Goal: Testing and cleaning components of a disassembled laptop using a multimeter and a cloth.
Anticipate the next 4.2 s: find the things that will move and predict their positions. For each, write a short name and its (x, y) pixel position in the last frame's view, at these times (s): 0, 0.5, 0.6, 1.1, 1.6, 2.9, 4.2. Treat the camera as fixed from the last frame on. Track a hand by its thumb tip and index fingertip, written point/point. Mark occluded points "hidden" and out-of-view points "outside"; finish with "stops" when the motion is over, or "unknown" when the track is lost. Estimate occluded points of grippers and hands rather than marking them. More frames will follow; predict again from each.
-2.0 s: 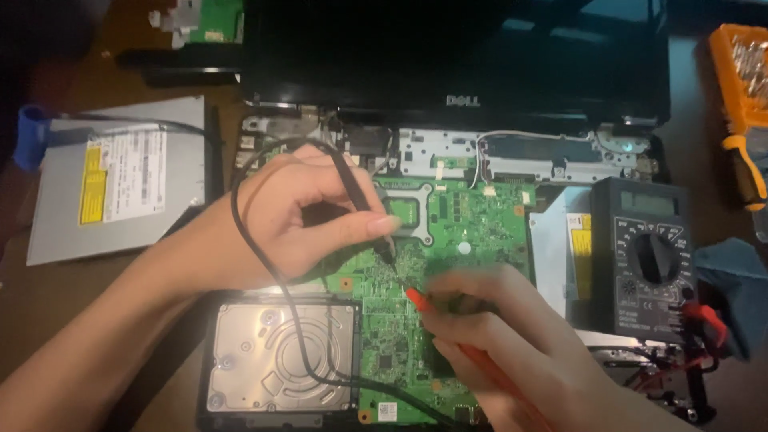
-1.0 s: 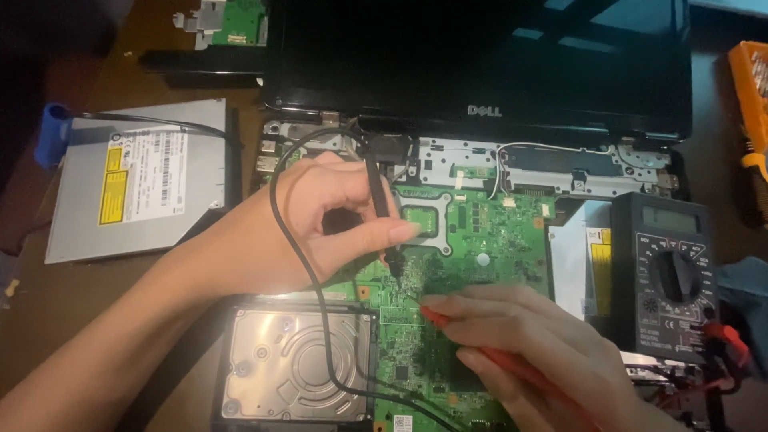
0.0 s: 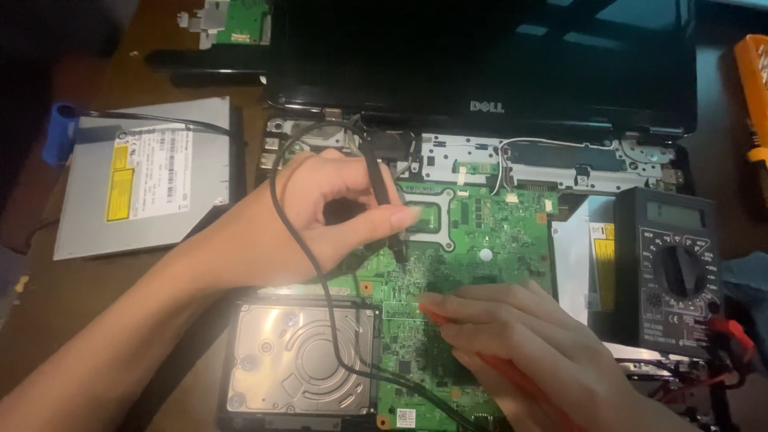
red multimeter probe: (482, 352) (481, 353) (479, 354) (478, 353) (478, 355) (487, 361) (500, 217)
left hand: (409, 223)/(391, 235) (413, 241)/(394, 250) (411, 243)/(393, 248) (410, 244)/(391, 250) (412, 244)/(394, 251) (412, 234)/(400, 250) (405, 228)/(386, 249)
right hand: (459, 365)/(450, 348) (462, 367)/(437, 334) (474, 371)/(434, 325) (462, 366)/(440, 340) (464, 368)/(439, 338) (461, 368)/(444, 342) (495, 174)/(500, 207)

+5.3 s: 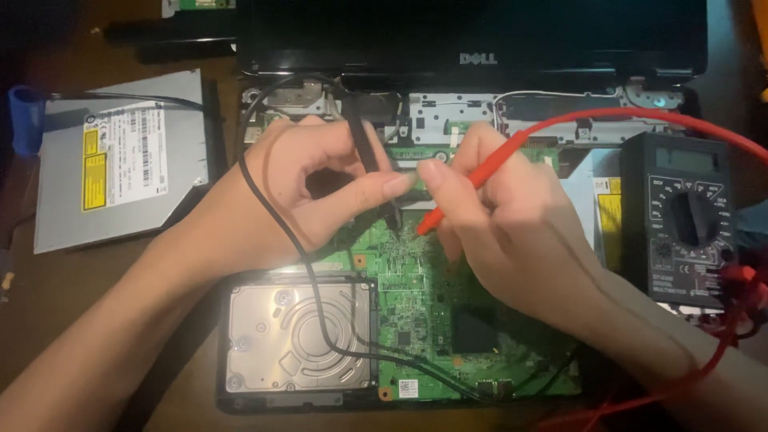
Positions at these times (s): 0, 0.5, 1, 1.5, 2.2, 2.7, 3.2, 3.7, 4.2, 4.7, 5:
black multimeter probe: (370, 161) (365, 162) (363, 159) (363, 160) (365, 160) (364, 155) (366, 157) (367, 159) (354, 149) stops
red multimeter probe: (469, 185) (452, 173) (459, 175) (464, 183) (467, 184) (471, 185) (462, 192) (466, 189) (482, 175) (471, 183) (465, 193)
left hand: (400, 189)/(384, 200) (391, 198)/(384, 193) (387, 191)/(386, 188) (389, 195)/(383, 193) (386, 191)/(382, 190) (388, 181)/(378, 188) (391, 187)/(380, 189) (394, 187)/(380, 195) (382, 174)/(381, 176) (387, 180)/(380, 181) (389, 182)/(382, 184)
right hand: (432, 175)/(452, 201) (420, 168)/(435, 195) (425, 173)/(440, 188) (425, 178)/(446, 197) (432, 177)/(449, 203) (435, 179)/(446, 201) (428, 179)/(446, 209) (429, 182)/(448, 212) (451, 161)/(456, 188) (437, 176)/(447, 201) (428, 184)/(443, 207)

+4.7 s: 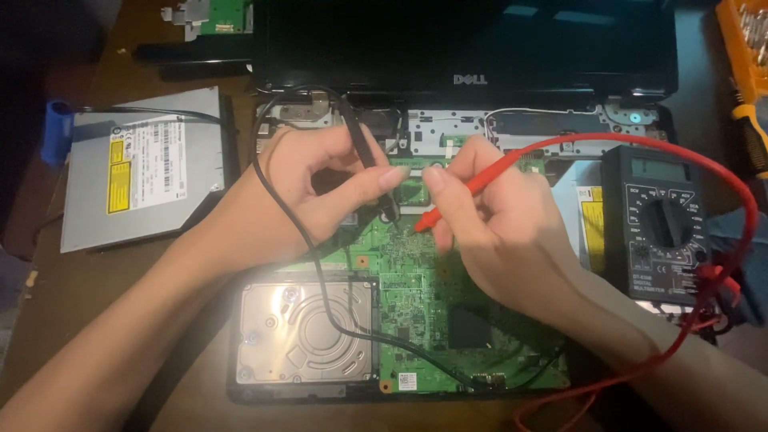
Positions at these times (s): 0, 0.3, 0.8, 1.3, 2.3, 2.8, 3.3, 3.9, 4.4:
black multimeter probe: (368, 160) (366, 161) (365, 160) (365, 162) (366, 160) (366, 158) (364, 159) (344, 149) (351, 157)
left hand: (391, 185)/(385, 187) (393, 187)/(386, 189) (383, 184)/(382, 175) (384, 184)/(384, 179) (388, 186)/(384, 183) (389, 187)/(385, 182) (390, 186)/(389, 185) (374, 166)/(371, 167) (379, 183)/(364, 192)
right hand: (435, 183)/(445, 205) (427, 189)/(441, 210) (422, 184)/(441, 205) (420, 184)/(441, 201) (421, 187)/(443, 210) (421, 185)/(439, 208) (428, 181)/(432, 205) (435, 189)/(443, 205) (430, 197)/(434, 209)

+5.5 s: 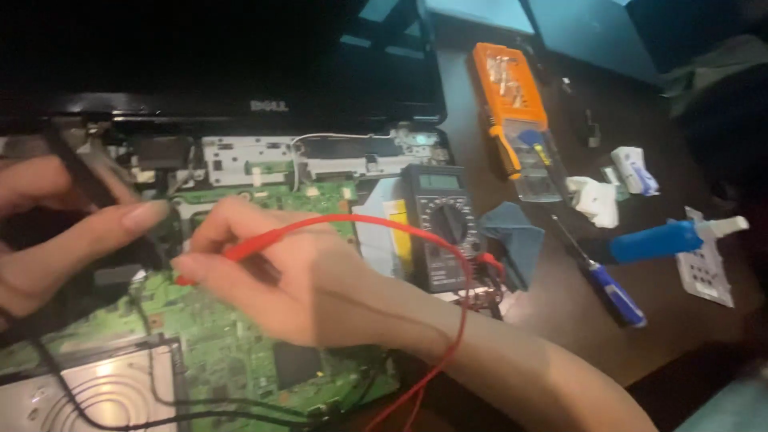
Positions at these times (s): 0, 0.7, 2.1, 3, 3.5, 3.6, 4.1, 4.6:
black multimeter probe: (103, 199) (129, 214) (149, 218) (126, 210) (55, 163) (77, 180) (111, 193) (119, 200)
red multimeter probe: (230, 256) (289, 230) (265, 244) (303, 222) (296, 206) (296, 212) (290, 213) (287, 215)
left hand: (149, 223)/(143, 222) (164, 232)/(155, 255) (184, 242)/(182, 245) (161, 226)/(172, 236) (97, 171)/(109, 173) (115, 185)/(131, 195) (149, 208)/(162, 208) (157, 215)/(170, 218)
right hand: (199, 283)/(202, 272) (260, 226)/(265, 236) (229, 249)/(254, 258) (280, 203)/(276, 215) (270, 205)/(269, 205) (272, 206)/(270, 218) (269, 211)/(268, 223) (264, 211)/(262, 222)

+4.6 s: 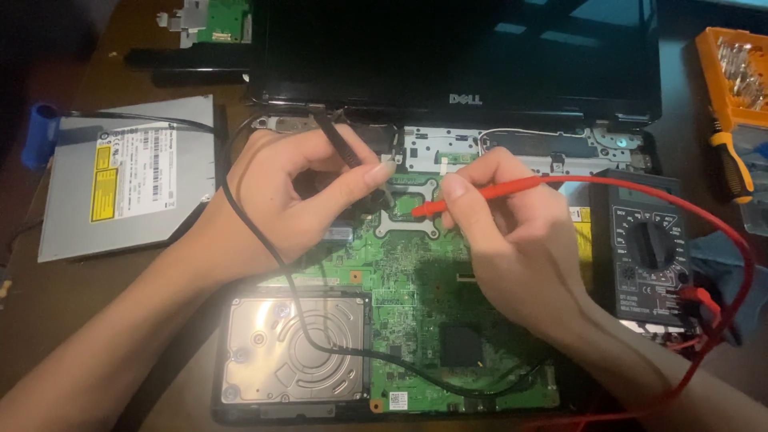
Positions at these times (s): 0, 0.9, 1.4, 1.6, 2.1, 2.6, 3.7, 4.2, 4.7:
red multimeter probe: (476, 196) (470, 188) (474, 183) (472, 184) (471, 185) (470, 187) (474, 345) hidden hidden
left hand: (381, 178)/(382, 182) (389, 175)/(387, 181) (382, 175)/(381, 180) (381, 175)/(386, 179) (384, 177)/(385, 180) (386, 175)/(387, 181) (588, 410)/(657, 314) unknown
right hand: (455, 188)/(448, 199) (444, 183)/(450, 200) (451, 181)/(455, 194) (450, 181)/(450, 193) (449, 182)/(450, 194) (449, 183)/(449, 197) (470, 324)/(455, 293) outside/(488, 409) (666, 259)/(704, 282)

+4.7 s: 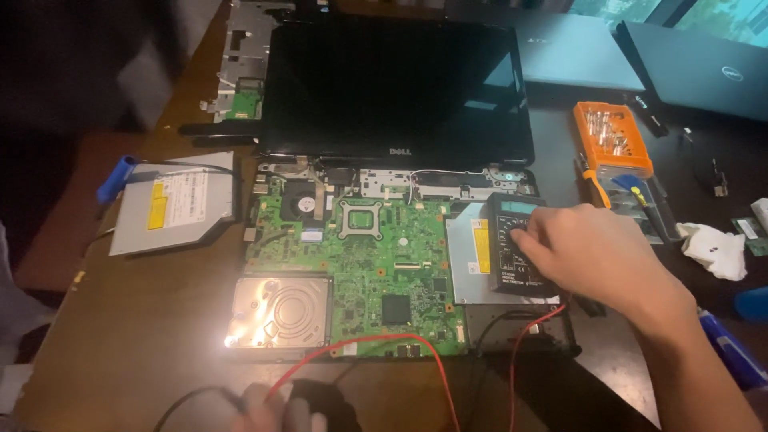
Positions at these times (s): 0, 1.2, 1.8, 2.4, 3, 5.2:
black digital multimeter: (520, 244) (406, 390) (407, 391) (374, 401) (440, 417) (285, 289)
left hand: (273, 408)/(277, 412) (355, 357)/(400, 342) (336, 409)/(401, 343) (295, 427)/(361, 370) (365, 393)/(367, 356) (293, 345)/(224, 295)
right hand: (523, 237)/(554, 253) (428, 424)/(425, 418) (409, 420)/(432, 425) (377, 427)/(386, 418) (442, 421)/(425, 340) unknown

